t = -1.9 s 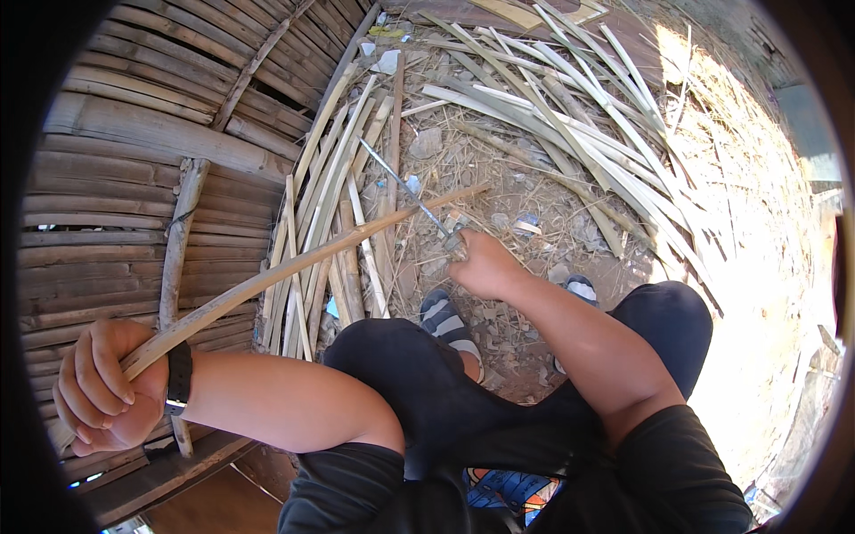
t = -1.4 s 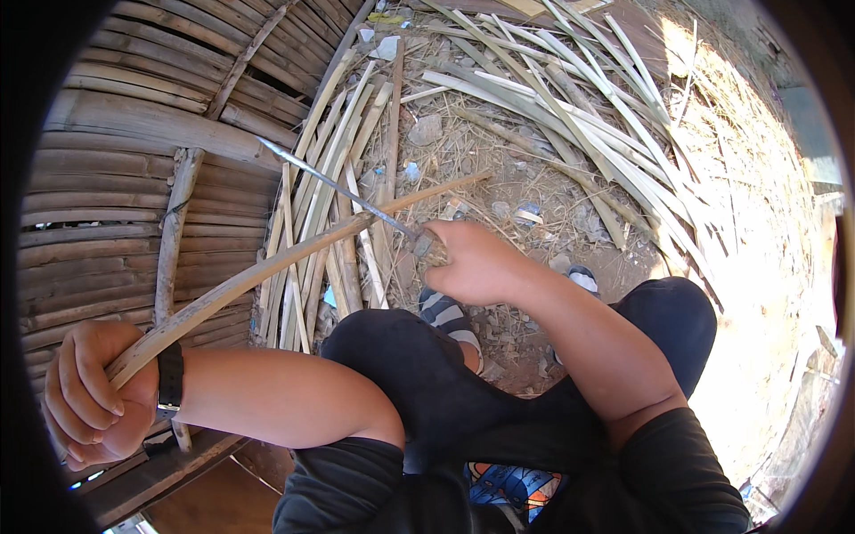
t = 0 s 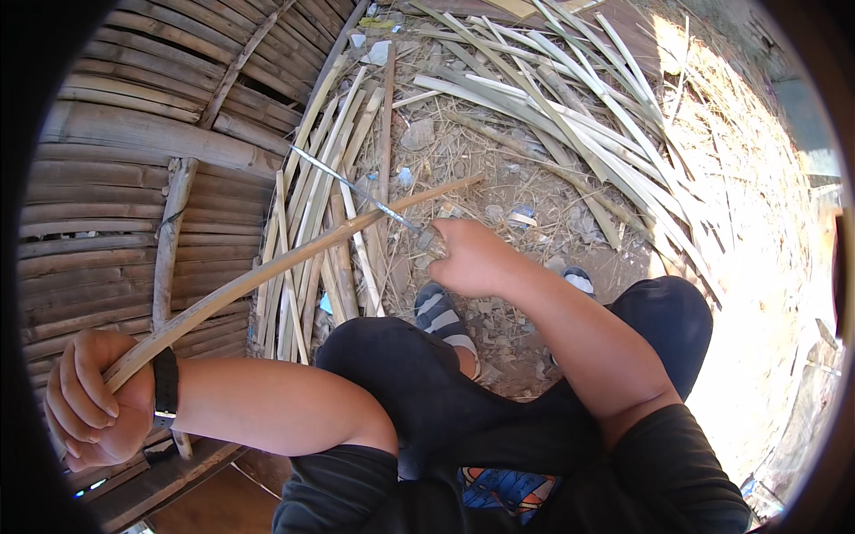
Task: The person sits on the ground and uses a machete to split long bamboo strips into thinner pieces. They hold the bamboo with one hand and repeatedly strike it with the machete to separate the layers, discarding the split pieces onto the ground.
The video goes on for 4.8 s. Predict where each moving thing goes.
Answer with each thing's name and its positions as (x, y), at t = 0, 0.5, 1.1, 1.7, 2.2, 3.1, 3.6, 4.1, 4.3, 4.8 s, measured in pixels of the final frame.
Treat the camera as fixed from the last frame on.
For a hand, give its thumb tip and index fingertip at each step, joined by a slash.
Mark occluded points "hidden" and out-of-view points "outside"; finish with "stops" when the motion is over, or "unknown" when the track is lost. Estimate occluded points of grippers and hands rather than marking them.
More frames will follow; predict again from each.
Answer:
long tan bamboo strip: (297, 255) (298, 255) (296, 246) (289, 235) (285, 237) (271, 243) (276, 241) stops
machete: (371, 202) (330, 216) (405, 189) (341, 203) (336, 205) (405, 203) (417, 195) (368, 205) (402, 192) (433, 190)
right hand: (431, 269)/(429, 233) (422, 277)/(419, 238) (437, 262)/(441, 232) (404, 283)/(410, 249) (392, 290)/(394, 257) (433, 271)/(441, 248) (435, 261)/(446, 241) (413, 271)/(418, 247) (423, 258)/(431, 239) (448, 255)/(457, 238)

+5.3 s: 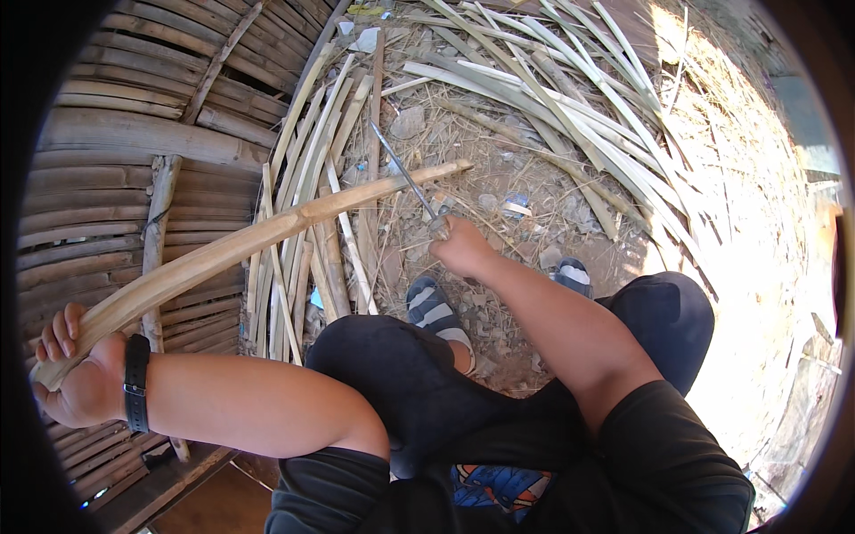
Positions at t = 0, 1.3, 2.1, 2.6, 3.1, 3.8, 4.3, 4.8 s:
long tan bamboo strip: (263, 234) (247, 246) (259, 241) (267, 235) (262, 235) (279, 225) stops
machete: (409, 182) (285, 233) (386, 163) (397, 168) (355, 188) (329, 193) (343, 198) (346, 202)
right hand: (429, 246)/(439, 227) (370, 295)/(367, 268) (425, 230)/(431, 207) (421, 241)/(427, 224) (398, 259)/(405, 232) (393, 268)/(395, 240) (407, 266)/(412, 240) (406, 266)/(410, 242)

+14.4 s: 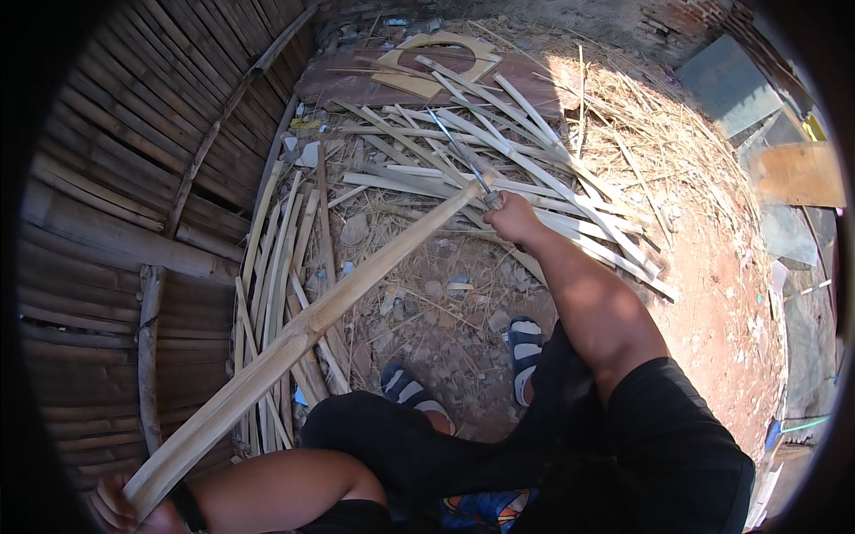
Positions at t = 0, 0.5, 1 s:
machete: (465, 158) (431, 186) (338, 315)
right hand: (488, 216)/(492, 209) (468, 238)/(472, 224) (384, 361)/(388, 347)

